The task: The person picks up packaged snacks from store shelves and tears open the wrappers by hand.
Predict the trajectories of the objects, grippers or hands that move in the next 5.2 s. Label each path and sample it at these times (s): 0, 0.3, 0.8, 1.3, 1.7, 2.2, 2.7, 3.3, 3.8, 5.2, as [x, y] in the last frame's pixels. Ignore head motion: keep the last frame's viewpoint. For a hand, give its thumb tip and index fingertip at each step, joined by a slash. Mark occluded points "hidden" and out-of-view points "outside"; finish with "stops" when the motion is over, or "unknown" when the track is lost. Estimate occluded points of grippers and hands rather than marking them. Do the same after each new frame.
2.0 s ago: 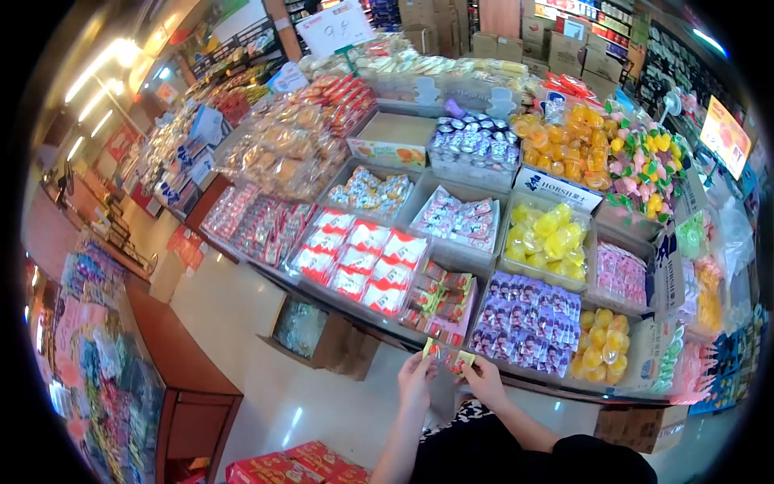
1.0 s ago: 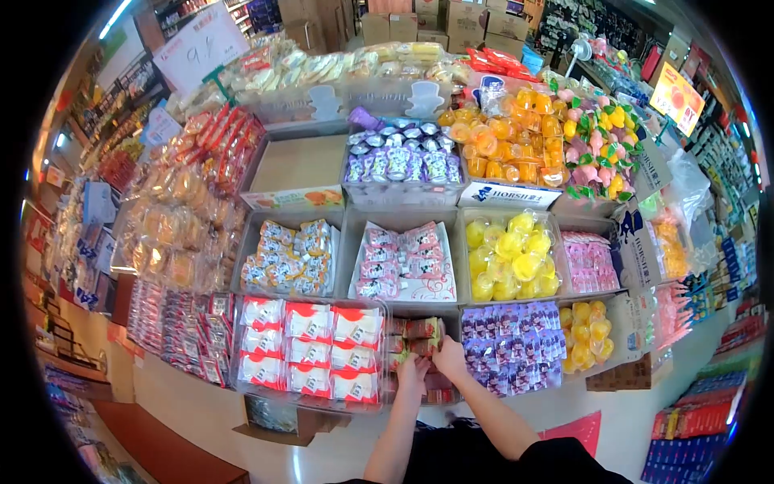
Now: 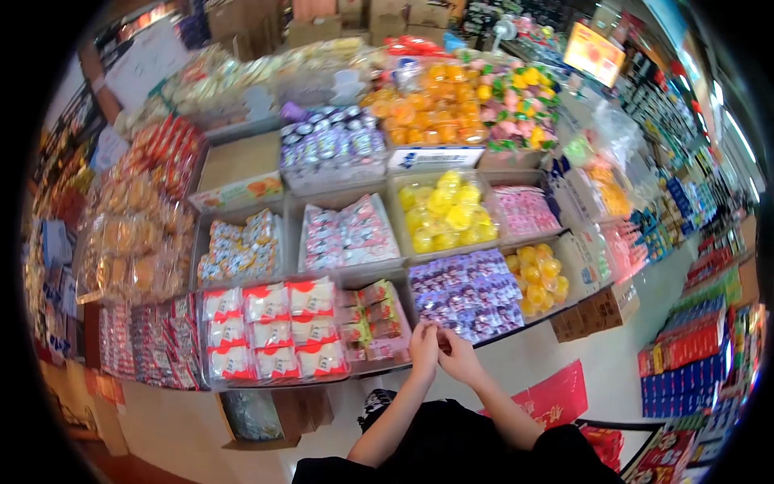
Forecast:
left hand: [432, 327]/[437, 325] [543, 362]/[545, 360] [586, 427]/[586, 422] [613, 417]/[613, 416] [636, 398]/[634, 402] [634, 428]/[633, 434] [625, 468]/[623, 472] outside unknown
right hand: [434, 346]/[436, 334] [535, 377]/[538, 363] [581, 425]/[581, 418] [617, 415]/[614, 413] [636, 396]/[631, 398] [638, 421]/[634, 425] [628, 464]/[623, 466] outside unknown

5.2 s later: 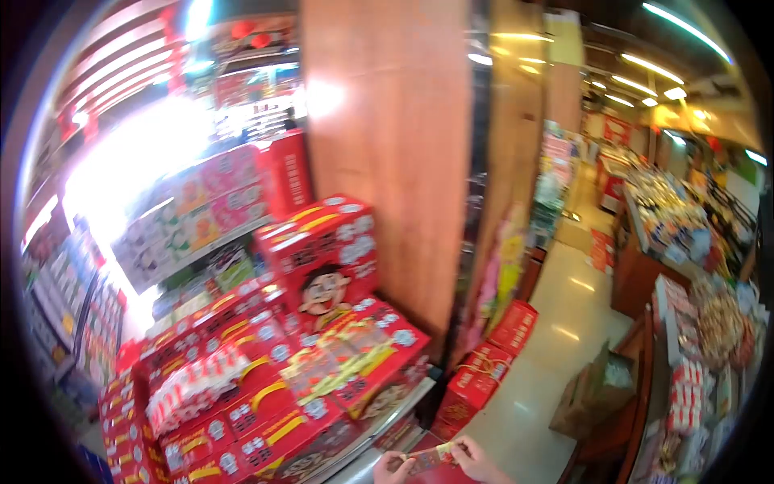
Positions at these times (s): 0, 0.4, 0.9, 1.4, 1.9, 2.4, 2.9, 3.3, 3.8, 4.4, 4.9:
small red snack packet with yellow ends: [427, 459] [522, 445] [562, 410] [596, 391] [637, 423] [663, 458] [680, 452] [674, 456] [674, 455] hidden hidden
left hand: [410, 458]/[407, 458] [511, 438]/[507, 437] [558, 400]/[556, 397] [593, 380]/[592, 378] [638, 411]/[640, 408] [662, 451]/[666, 451] [678, 446]/[678, 449] [676, 450]/[674, 453] [674, 454]/[671, 457] unknown
right hand: [449, 452]/[445, 444] [541, 449]/[540, 444] [578, 417]/[579, 413] [607, 394]/[608, 394] [640, 430]/[641, 432] [667, 465]/[667, 468] [688, 452]/[689, 452] [679, 458]/[680, 459] [684, 448]/[686, 450] outside outside

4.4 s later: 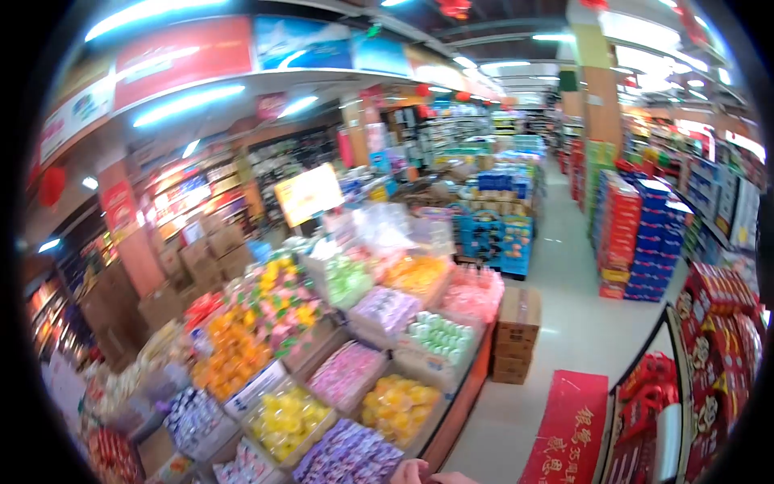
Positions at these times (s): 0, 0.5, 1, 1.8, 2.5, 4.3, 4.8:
left hand: [412, 464]/[421, 466] [542, 426]/[543, 428] [579, 361]/[582, 367] [643, 361]/[644, 365] [699, 433]/[699, 434] unknown
right hand: outside/[427, 483] [530, 444]/[527, 439] [573, 379]/[570, 377] [642, 374]/[641, 373] unknown

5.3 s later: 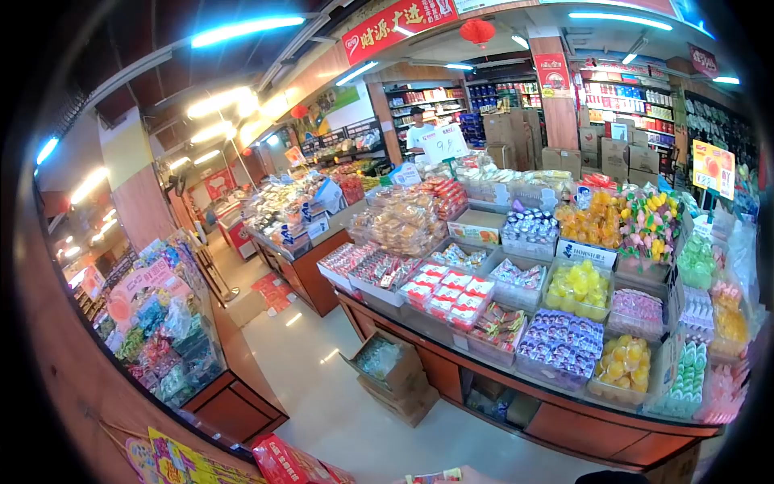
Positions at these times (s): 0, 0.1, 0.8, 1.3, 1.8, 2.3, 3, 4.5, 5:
small red snack packet with yellow ends: [433, 478] [416, 469] [447, 387] [514, 346] [513, 318] [503, 321] hidden hidden hidden
left hand: outside/[413, 483] [401, 472]/[399, 469] [432, 387]/[431, 382] [504, 345]/[498, 344] [505, 321]/[503, 322] [503, 321]/[498, 321] [519, 336]/[522, 334] outside unknown
right hand: outside/[426, 483] [418, 474]/[412, 474] [454, 386]/[450, 393] [523, 347]/[523, 347] [520, 317]/[520, 314] [507, 321]/[512, 324] [518, 323]/[521, 319] unknown

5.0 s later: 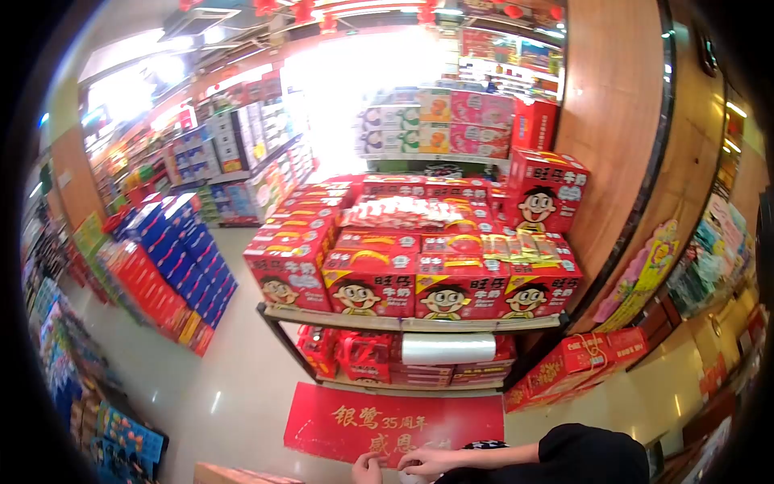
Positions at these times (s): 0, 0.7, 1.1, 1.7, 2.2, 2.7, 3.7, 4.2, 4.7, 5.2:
small red snack packet with yellow ends: hidden [524, 249] [524, 249] [530, 249] [539, 290] [567, 392] [635, 435] [635, 443] outside hidden
left hand: [371, 458]/[375, 453] [518, 289]/[517, 287] [533, 249]/[523, 241] [521, 246]/[518, 240] [528, 266]/[527, 264] [578, 386]/[585, 377] [653, 427]/[653, 427] [652, 435]/[651, 435] outside unknown
right hand: [407, 472]/[398, 468] [552, 272]/[549, 268] [537, 225]/[537, 217] [526, 225]/[526, 220] [549, 275]/[553, 269] [589, 385]/[593, 378] [656, 432]/[655, 432] [661, 433]/[658, 437] outside unknown

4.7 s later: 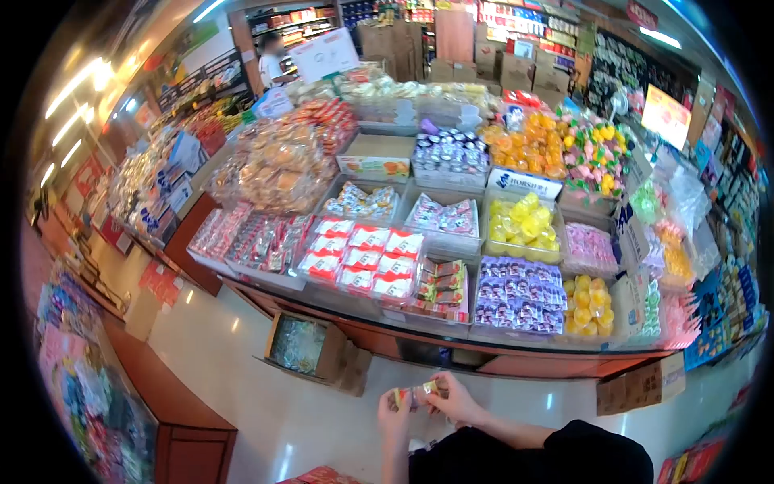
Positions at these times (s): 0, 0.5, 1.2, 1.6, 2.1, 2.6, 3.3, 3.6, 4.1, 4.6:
small red snack packet with yellow ends: [415, 394] [448, 319] [447, 297] [445, 295] hidden hidden hidden hidden hidden hidden
left hand: [408, 396]/[400, 391] [448, 317]/[438, 310] [446, 292]/[445, 287] [448, 295]/[448, 285] [476, 304]/[475, 305] [557, 369]/[556, 363] [585, 481]/[597, 483] outside [655, 469]/[665, 465] outside
right hand: [428, 397]/[432, 383] [471, 315]/[475, 300] [453, 286]/[460, 288] [446, 288]/[455, 284] [475, 301]/[476, 296] [552, 358]/[548, 354] [617, 478]/[622, 465] outside [645, 483]/[645, 476] outside

